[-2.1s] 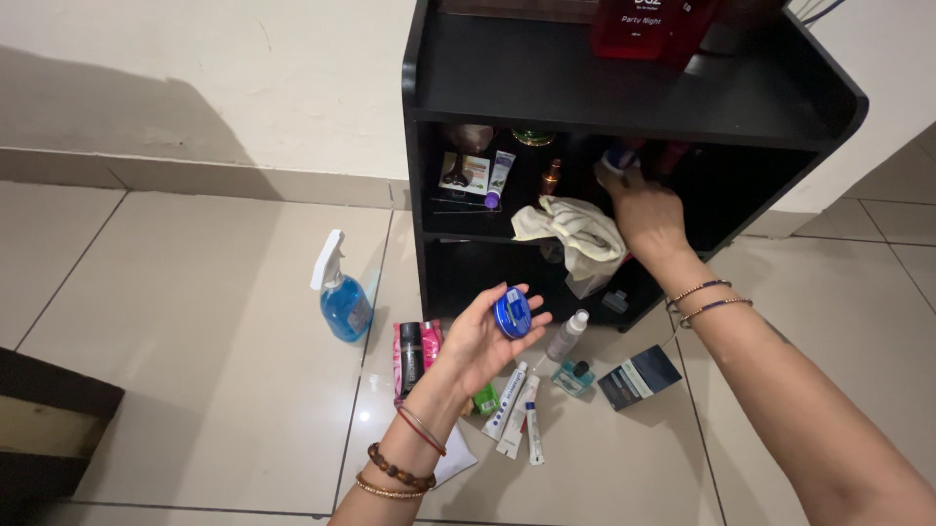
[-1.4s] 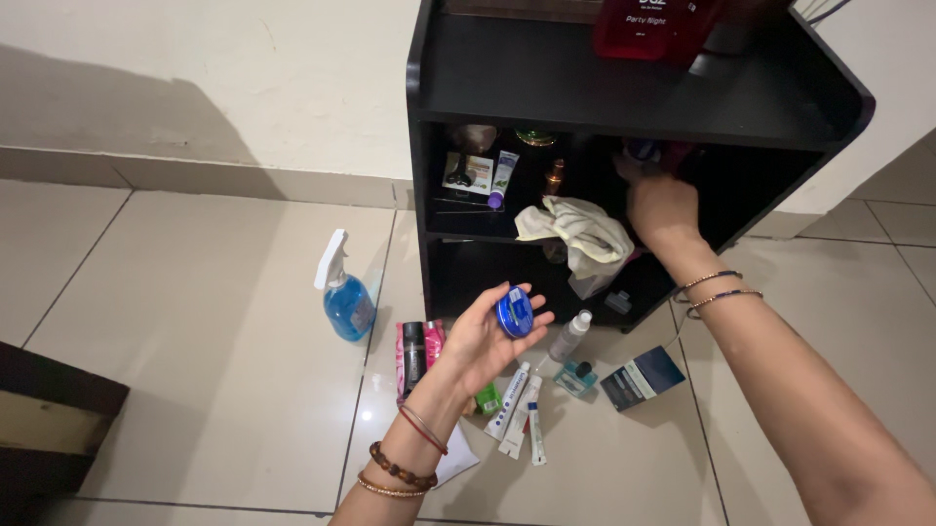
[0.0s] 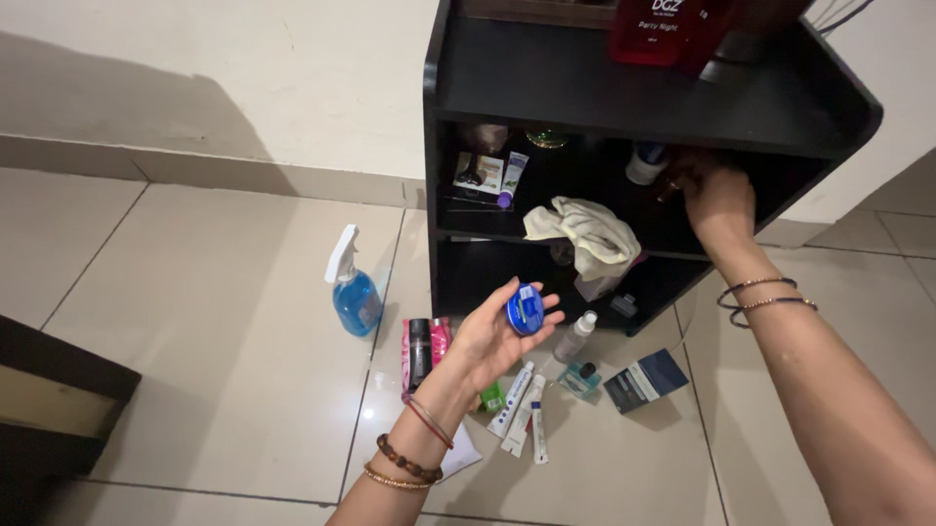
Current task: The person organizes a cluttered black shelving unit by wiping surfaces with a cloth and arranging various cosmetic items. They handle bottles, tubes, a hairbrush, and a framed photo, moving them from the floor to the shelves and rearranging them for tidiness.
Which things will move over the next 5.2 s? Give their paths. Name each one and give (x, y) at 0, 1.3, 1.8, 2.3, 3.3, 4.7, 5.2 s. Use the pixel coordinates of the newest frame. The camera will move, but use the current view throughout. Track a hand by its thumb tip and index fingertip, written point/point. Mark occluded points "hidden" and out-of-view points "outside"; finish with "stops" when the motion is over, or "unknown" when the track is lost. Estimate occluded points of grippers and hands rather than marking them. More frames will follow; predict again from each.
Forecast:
blue Nivea cream tin: (525, 310) (524, 292) (536, 250) (573, 205) (557, 210) stops
off-white cleaning cloth: (589, 237) (551, 237) (653, 246) (651, 234) (621, 225) (495, 228) (475, 122)
left hand: (511, 279)/(542, 287) (525, 280)/(528, 269) (560, 272)/(525, 214) (577, 227)/(577, 173) (492, 288)/(510, 278) (442, 274)/(415, 214) (418, 275)/(407, 211)
right hand: (683, 177)/(678, 171) (567, 245)/(568, 223) (672, 239)/(665, 225) (627, 254)/(638, 223) (626, 229)/(634, 222) (469, 244)/(455, 214) (424, 149)/(403, 123)

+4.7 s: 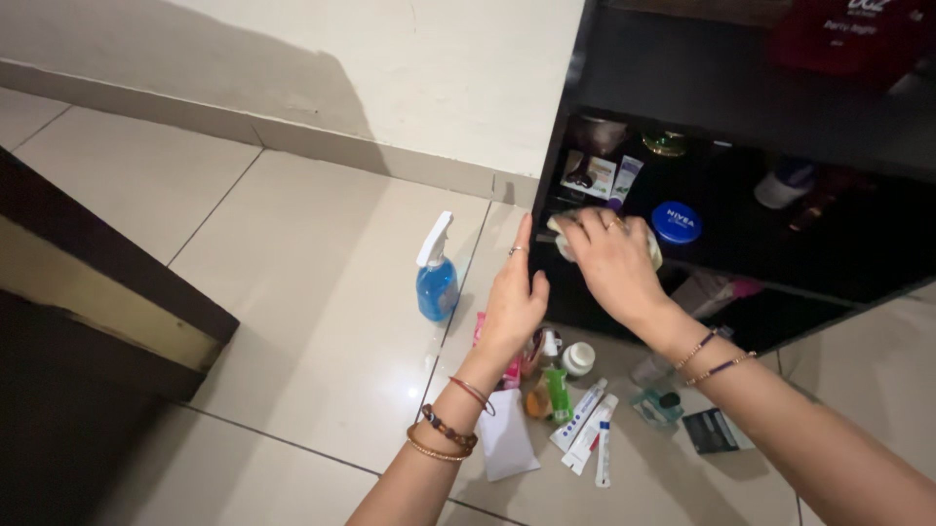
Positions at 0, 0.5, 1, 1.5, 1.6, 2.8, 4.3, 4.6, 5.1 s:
off-white cleaning cloth: (603, 238) (613, 125) (586, 241) (735, 229) (760, 253) (821, 279) stops
left hand: (538, 277)/(520, 213) (514, 275)/(513, 210) (511, 273)/(499, 213) (530, 279)/(518, 219) (535, 284)/(526, 223) (543, 300)/(561, 291) (555, 366)/(536, 350) (549, 354)/(532, 364) (537, 334)/(533, 335)
right hand: (571, 251)/(562, 218) (551, 149)/(536, 121) (534, 263)/(531, 248) (715, 268)/(702, 240) (745, 270)/(747, 250) (687, 374)/(681, 357) (679, 360)/(680, 353) (658, 348)/(662, 337) (631, 368)/(623, 353)

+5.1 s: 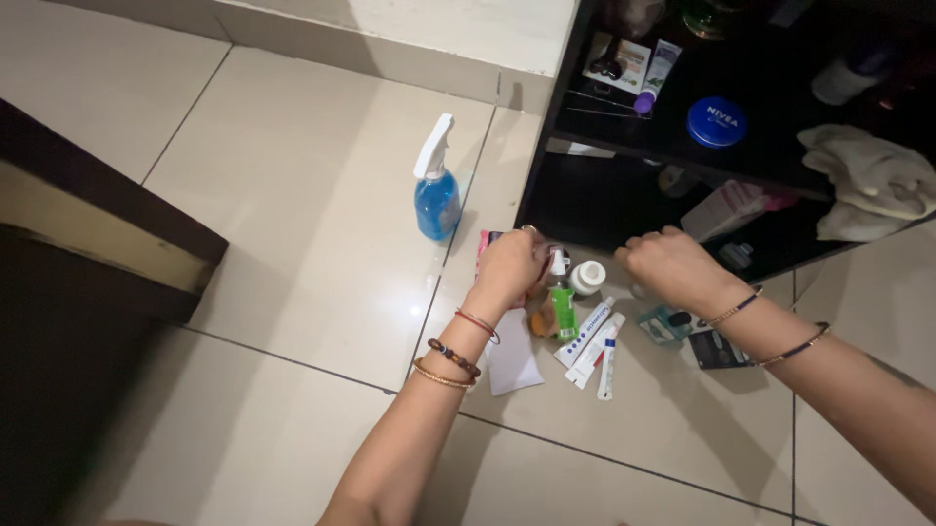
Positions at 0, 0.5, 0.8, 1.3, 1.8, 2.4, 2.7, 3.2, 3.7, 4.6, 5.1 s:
off-white cleaning cloth: (870, 178) (825, 131) (813, 157) (610, 249) (562, 191) (560, 175) (559, 188) (613, 226) (569, 213) stops
clear bottle with white cap: (660, 276) (663, 268) (663, 268) (663, 268) (663, 268) (663, 268) (663, 268) (663, 268) (663, 268) (640, 308) (636, 311)
left hand: (543, 249)/(538, 250) (535, 243)/(526, 252) (537, 242)/(527, 252) (530, 249)/(524, 252) (523, 245)/(520, 246) (540, 185)/(511, 145) (535, 180)/(526, 155) (536, 174)/(525, 155) (536, 179)/(512, 137) (622, 315)/(634, 275) (632, 315)/(637, 284)
right hand: (640, 282)/(633, 266) (811, 167)/(829, 151) (820, 185)/(838, 166) (610, 226)/(636, 202) (580, 189)/(552, 174) (539, 209)/(532, 185) (542, 196)/(543, 186) (608, 240)/(625, 199) (628, 245)/(625, 218) (668, 301)/(650, 274) (663, 343)/(639, 331)

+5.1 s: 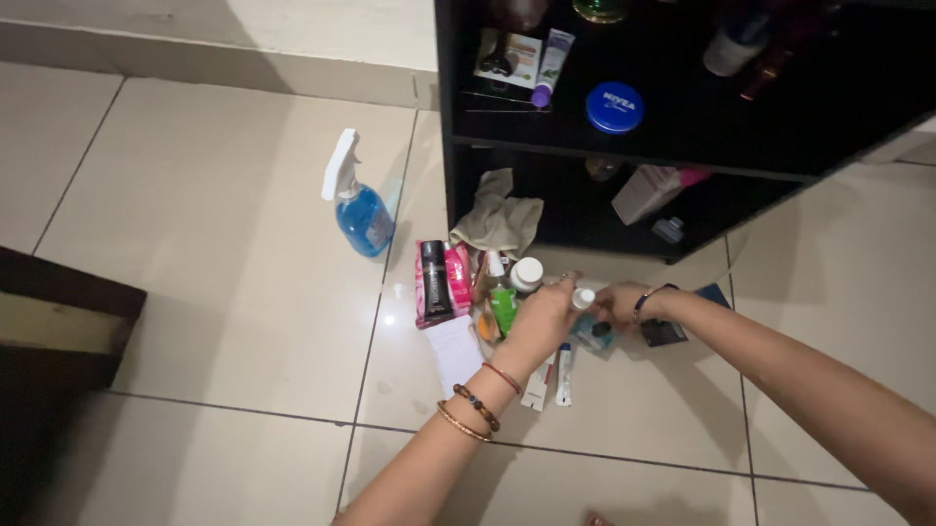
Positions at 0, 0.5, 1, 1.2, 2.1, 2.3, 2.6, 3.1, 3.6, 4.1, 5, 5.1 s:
off-white cleaning cloth: (499, 216) (499, 216) (499, 216) (499, 216) (499, 216) (499, 216) (499, 216) (499, 216) (497, 203) (526, 188) (640, 208) (638, 209)
pink-topped hair colour box: (652, 190) (652, 190) (652, 190) (652, 190) (648, 198) (631, 199) (651, 235) (664, 270) (661, 257) stops
left hand: (577, 307)/(577, 275) (567, 309)/(570, 276) (530, 258)/(548, 231) (511, 261)/(527, 239) (518, 256)/(524, 244) (518, 254)/(524, 245) (516, 255)/(521, 246) (504, 254)/(510, 235) (477, 242)/(486, 216) (474, 225)/(491, 207) (486, 237)/(502, 221) (484, 238)/(501, 223)
right hand: (617, 326)/(593, 317) (606, 286)/(590, 281) (604, 152)/(606, 149) (632, 147)/(630, 145) (652, 165)/(636, 148) (653, 175)/(642, 159) (644, 222)/(642, 214) (651, 253)/(650, 246) (529, 239)/(504, 216) (524, 195)/(502, 180) (655, 192)/(646, 187) (650, 195)/(640, 191)

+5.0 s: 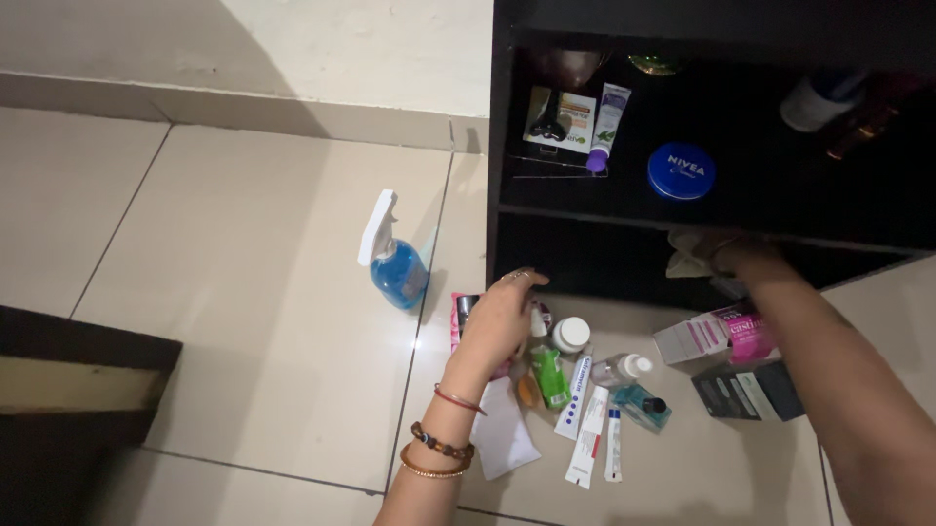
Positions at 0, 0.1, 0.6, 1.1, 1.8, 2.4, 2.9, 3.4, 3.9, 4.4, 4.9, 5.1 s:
off-white cleaning cloth: (687, 254) (686, 255) (618, 261) (683, 253) (544, 248) (544, 264) (544, 264) (544, 264) (549, 252) (651, 252) (540, 251) (547, 248)
left hand: (526, 297)/(543, 279) (523, 298)/(542, 281) (524, 300)/(542, 285) (525, 297)/(544, 280) (516, 272)/(511, 222) (564, 283)/(558, 270) (558, 292)/(555, 282) (553, 291)/(549, 279) (541, 276)/(541, 266) (535, 264)/(538, 246) (503, 227)/(479, 260) (499, 221)/(480, 254)
right hand: (703, 236)/(692, 228) (698, 239)/(686, 233) (604, 278)/(591, 273) (671, 241)/(677, 221) (517, 258)/(513, 249) (609, 176)/(609, 153) (641, 187)/(643, 172) (710, 204)/(709, 191) (542, 279)/(527, 259) (658, 258)/(662, 243) (544, 233)/(544, 219) (581, 188)/(586, 172)

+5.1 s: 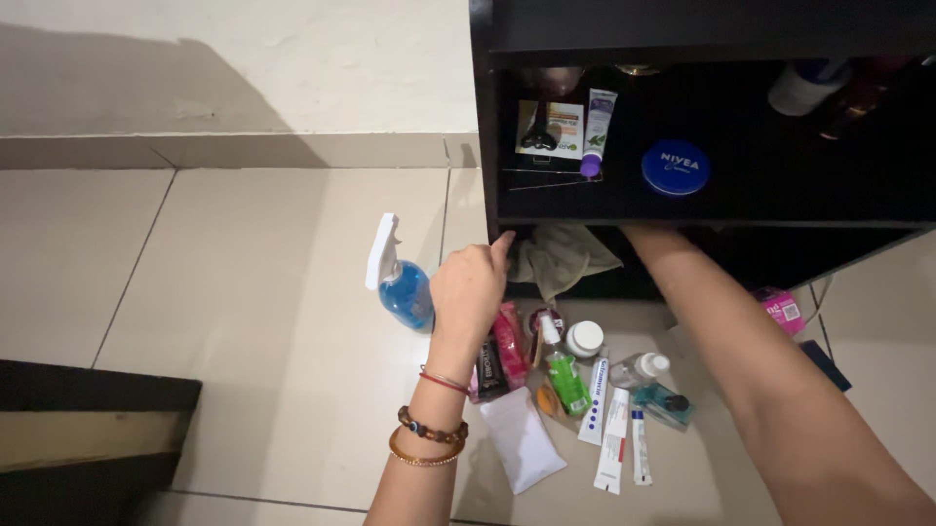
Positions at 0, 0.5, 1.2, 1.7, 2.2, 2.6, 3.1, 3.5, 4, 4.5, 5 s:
off-white cleaning cloth: (560, 259) (560, 259) (556, 255) (649, 275) (571, 333) (544, 335) (619, 241) (626, 244) (689, 219) (551, 276) (551, 443)
left hand: (508, 236)/(491, 270) (505, 237)/(494, 268) (507, 237)/(494, 267) (520, 254)/(501, 269) (543, 328)/(515, 233) (520, 332)/(494, 235) (528, 309)/(514, 267) (552, 292)/(544, 262) (573, 304)/(572, 277) (523, 326)/(519, 300) (466, 393)/(466, 368)
right hand: (587, 189)/(591, 173) (575, 203)/(574, 187) (512, 269)/(520, 254) (597, 248)/(613, 241) (511, 246)/(499, 245) (495, 255)/(480, 249) (593, 192)/(595, 190) (553, 265)/(552, 246) (642, 200)/(658, 186) (495, 274)/(490, 250) (522, 386)/(535, 372)

